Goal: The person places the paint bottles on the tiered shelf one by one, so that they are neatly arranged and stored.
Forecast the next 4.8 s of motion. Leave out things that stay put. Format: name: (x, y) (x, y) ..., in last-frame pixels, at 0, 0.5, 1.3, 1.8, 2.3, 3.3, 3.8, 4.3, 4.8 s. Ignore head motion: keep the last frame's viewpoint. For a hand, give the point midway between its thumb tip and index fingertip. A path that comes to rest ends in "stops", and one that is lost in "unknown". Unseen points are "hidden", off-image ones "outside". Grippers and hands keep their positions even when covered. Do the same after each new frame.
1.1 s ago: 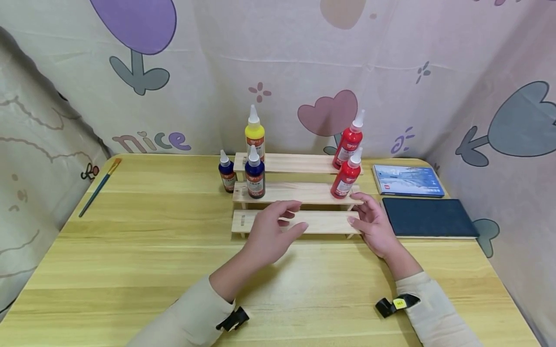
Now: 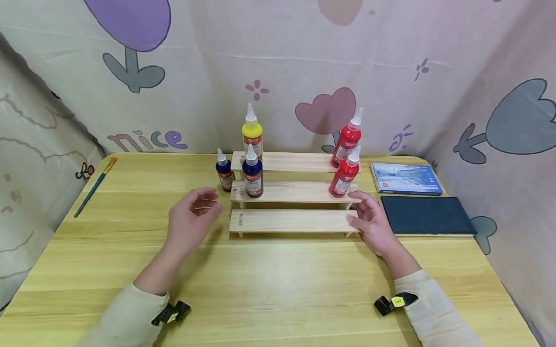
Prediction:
small dark blue paint bottle: (225, 173) (225, 173) (225, 173) (223, 173) (216, 181) (213, 198) (224, 204) (242, 208) (250, 208)
left hand: (211, 198) (208, 177) (216, 162) (215, 162) (204, 169) (199, 188) (211, 193) (231, 194) (243, 195)

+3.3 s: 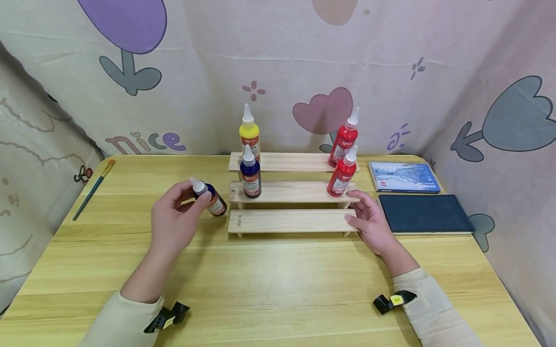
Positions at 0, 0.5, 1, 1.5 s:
small dark blue paint bottle: (210, 199) (222, 205) (240, 208) (248, 208)
left hand: (196, 190) (209, 194) (229, 195) (241, 196)

